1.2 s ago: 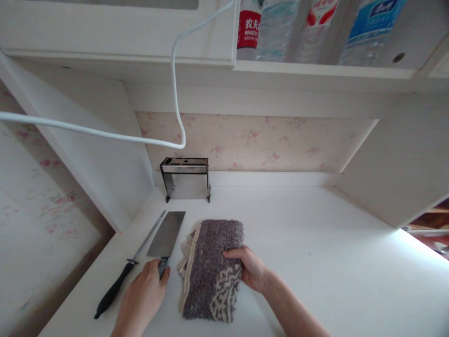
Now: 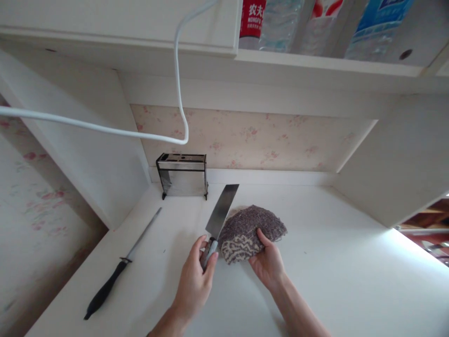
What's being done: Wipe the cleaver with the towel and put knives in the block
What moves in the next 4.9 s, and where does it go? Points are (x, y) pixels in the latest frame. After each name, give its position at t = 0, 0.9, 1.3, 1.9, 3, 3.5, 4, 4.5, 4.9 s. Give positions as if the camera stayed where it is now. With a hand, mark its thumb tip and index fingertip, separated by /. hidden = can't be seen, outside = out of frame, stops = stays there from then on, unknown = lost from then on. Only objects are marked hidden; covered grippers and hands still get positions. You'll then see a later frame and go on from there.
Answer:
purple-gray patterned towel: (249, 233) (262, 245) (269, 252) (255, 258) (276, 235) (305, 227) (281, 230) (250, 234) (256, 214)
steel cleaver with marbled handle: (220, 218) (232, 218) (239, 226) (240, 226) (248, 245) (241, 227) (222, 215) (230, 221) (229, 239)
left hand: (214, 253)/(207, 237) (220, 263)/(220, 245) (221, 267)/(223, 249) (221, 270)/(223, 250) (231, 281)/(240, 264) (220, 264)/(224, 249) (206, 246)/(215, 257) (224, 256)/(224, 269) (218, 258)/(218, 270)

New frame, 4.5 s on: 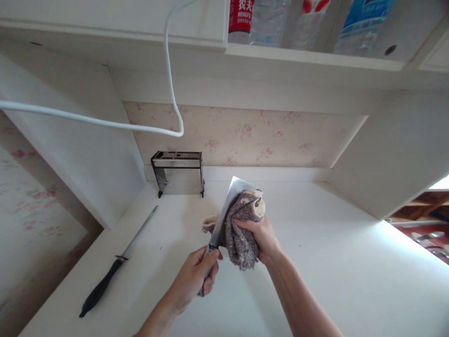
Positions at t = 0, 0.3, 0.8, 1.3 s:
purple-gray patterned towel: (243, 227) (249, 208) (266, 185) (252, 227)
steel cleaver with marbled handle: (223, 215) (222, 233) (229, 234) (208, 208)
left hand: (218, 250)/(218, 262) (212, 252)/(212, 263) (211, 262)/(205, 270) (205, 241)/(201, 236)
right hand: (236, 222)/(239, 207) (243, 203)/(245, 192) (264, 176)/(266, 170) (265, 216)/(252, 217)

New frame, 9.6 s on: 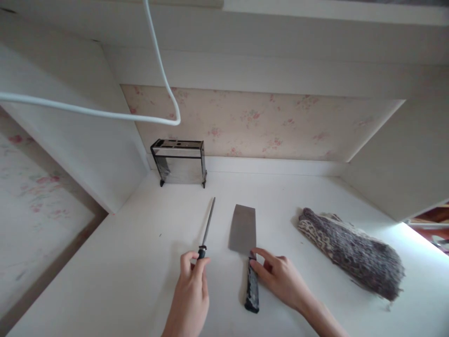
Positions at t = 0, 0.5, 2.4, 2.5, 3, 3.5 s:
steel cleaver with marbled handle: (246, 242) (247, 253) stops
honing steel with black handle: (203, 248) (212, 257) (214, 265) stops
metal knife block with black frame: (180, 162) (180, 162) (179, 162) (180, 163) (208, 161) (240, 172)
left hand: (201, 270)/(210, 261) (213, 283)/(223, 269) (151, 145)/(156, 146) (152, 147)/(157, 147) (177, 149)/(183, 146) (214, 162)/(217, 155)
right hand: (255, 262)/(251, 257) (255, 280)/(252, 275) (201, 143)/(199, 145) (202, 144)/(201, 145) (235, 146)/(234, 143) (272, 162)/(268, 154)

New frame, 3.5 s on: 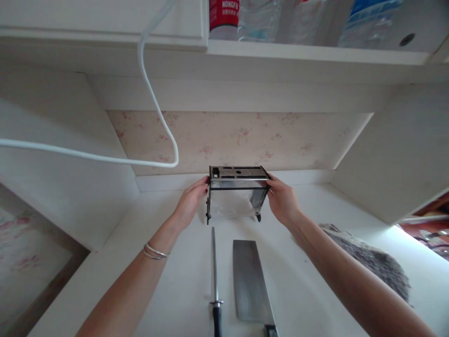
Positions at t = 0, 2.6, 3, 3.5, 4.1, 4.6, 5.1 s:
steel cleaver with marbled handle: (253, 290) hidden hidden hidden (275, 167) (259, 181) (259, 185)
metal knife block with black frame: (236, 192) (235, 207) stops
left hand: (208, 186)/(211, 176) (223, 306)/(223, 297) (217, 293)/(219, 283) (214, 296)/(218, 288) (212, 301)/(221, 303) (200, 322)/(227, 314) outside/(228, 328)

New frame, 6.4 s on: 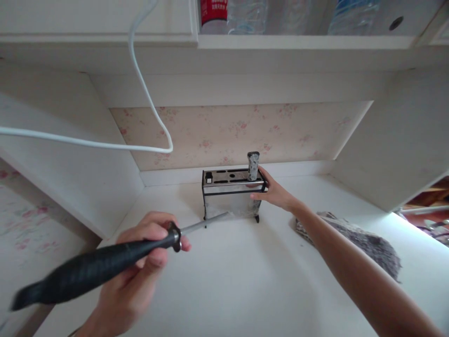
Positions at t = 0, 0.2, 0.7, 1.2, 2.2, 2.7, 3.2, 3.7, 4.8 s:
steel cleaver with marbled handle: (253, 170) (253, 170) (253, 170) (253, 170) (253, 170) (253, 170) (253, 170) (269, 160) (313, 150)
honing steel with black handle: (174, 221) (164, 204) (198, 148) (221, 127) (236, 160) (234, 163) (234, 163) (249, 155) (295, 146)
metal knife block with black frame: (232, 195) (232, 195) (232, 195) (232, 195) (232, 195) (232, 195) (232, 195) (247, 185) (287, 173)
right hand: (253, 195)/(257, 165) (256, 196)/(261, 168) (279, 200)/(281, 184) (267, 216)/(268, 204) (269, 219)/(268, 216) (267, 223)/(265, 223) (272, 192)/(267, 196) (271, 165)/(267, 171) (308, 160)/(311, 157)

